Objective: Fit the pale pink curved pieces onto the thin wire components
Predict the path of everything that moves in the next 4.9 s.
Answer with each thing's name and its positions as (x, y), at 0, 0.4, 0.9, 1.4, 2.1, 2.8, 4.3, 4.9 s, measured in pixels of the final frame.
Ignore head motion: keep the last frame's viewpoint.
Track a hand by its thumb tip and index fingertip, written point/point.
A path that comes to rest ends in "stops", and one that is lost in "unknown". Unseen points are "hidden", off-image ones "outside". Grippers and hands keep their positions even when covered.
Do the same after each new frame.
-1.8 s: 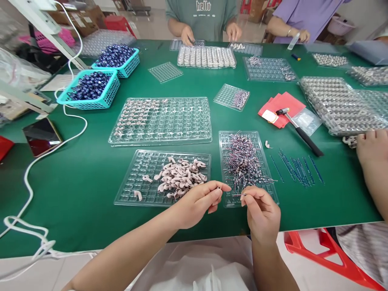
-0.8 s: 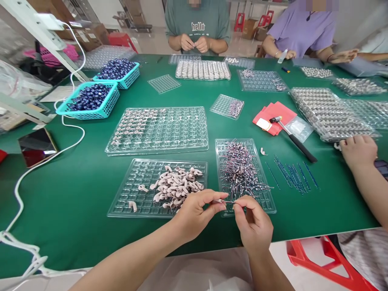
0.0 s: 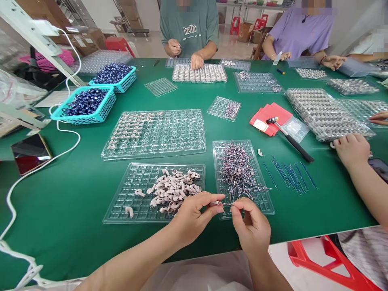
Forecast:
left hand: (221, 207)/(226, 199) (221, 206)/(224, 198) (220, 206)/(225, 199) (218, 205)/(225, 198) (219, 207)/(221, 195) (218, 206)/(219, 206) (219, 208)/(223, 203) (219, 205)/(222, 201)
right hand: (235, 209)/(233, 209) (233, 209)/(233, 210) (234, 207)/(232, 209) (234, 208)/(233, 208) (231, 208)/(229, 209) (227, 208)/(223, 208) (230, 207)/(227, 210) (230, 210)/(228, 208)

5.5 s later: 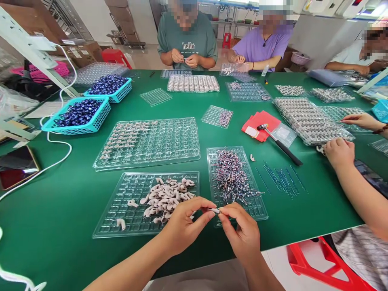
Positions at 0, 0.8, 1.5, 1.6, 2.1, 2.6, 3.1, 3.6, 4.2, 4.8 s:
pale pink curved piece: (215, 210) (216, 212) (214, 210) (214, 209) (211, 204) (211, 203) (217, 212) (217, 214) (214, 210) (119, 176)
thin wire component: (220, 212) (219, 212) (218, 212) (219, 212) (216, 204) (213, 204) hidden hidden hidden hidden
left hand: (213, 211)/(217, 211) (213, 213)/(217, 213) (212, 212)/(216, 210) (213, 211)/(216, 209) (215, 208)/(215, 208) (212, 205)/(214, 207) (214, 215)/(218, 211) (216, 218)/(219, 215) (213, 215)/(215, 209) (125, 178)/(126, 171)

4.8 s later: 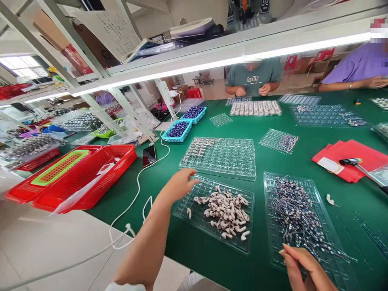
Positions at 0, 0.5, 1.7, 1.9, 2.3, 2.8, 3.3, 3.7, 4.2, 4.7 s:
pale pink curved piece: hidden hidden (269, 237) (268, 237) (269, 236) (254, 228) hidden hidden hidden hidden
thin wire component: hidden hidden hidden hidden hidden (283, 252) (270, 245) (271, 244) (268, 240) (267, 242)
left hand: (198, 179)/(197, 173) (201, 155)/(198, 152) (267, 237)/(272, 239) (266, 238)/(269, 240) (267, 238)/(269, 240) (255, 236)/(268, 242) (268, 246)/(269, 246) (264, 239)/(268, 245) (268, 240)/(263, 246) (270, 237)/(262, 249)

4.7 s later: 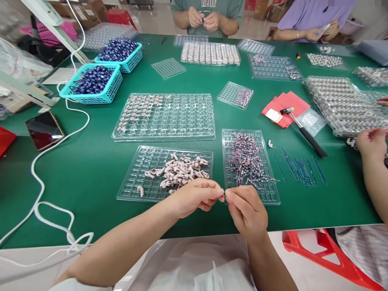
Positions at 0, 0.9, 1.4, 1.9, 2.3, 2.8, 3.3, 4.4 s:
thin wire component: (224, 194) (229, 198) (229, 197) (233, 198) (238, 197) (236, 193) (232, 192) (229, 191)
left hand: (226, 191)/(220, 201) (227, 196)/(216, 201) (227, 197)/(224, 204) (229, 198)/(224, 204) (224, 194)/(217, 201) (223, 184)/(228, 191) (225, 192)/(230, 187) (227, 193)/(230, 185)
right hand: (231, 199)/(225, 195) (239, 200)/(236, 201) (233, 201)/(231, 201) (238, 199)/(237, 200) (242, 197)/(241, 199) (244, 195)/(244, 196) (240, 197)/(239, 197) (235, 195)/(234, 196)

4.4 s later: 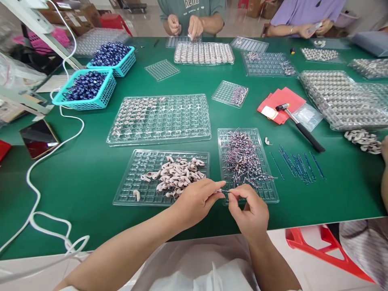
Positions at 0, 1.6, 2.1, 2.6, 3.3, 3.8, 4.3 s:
pale pink curved piece: (218, 191) (222, 189) (218, 188) (221, 189) (225, 191) stops
right hand: (231, 195)/(230, 196) (226, 194)/(228, 195) (214, 194)/(219, 187) (227, 201)/(229, 189) (233, 196)/(230, 194) (232, 197)/(229, 194) (233, 199)/(230, 195)

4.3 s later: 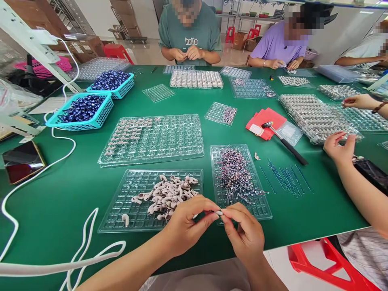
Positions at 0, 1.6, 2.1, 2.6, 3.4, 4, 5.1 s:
pale pink curved piece: (218, 213) (109, 146) hidden hidden hidden hidden hidden
pale pink curved piece: hidden hidden hidden hidden (214, 208) (212, 206) (203, 210)
left hand: (216, 215)/(222, 215) (113, 153)/(110, 149) unknown

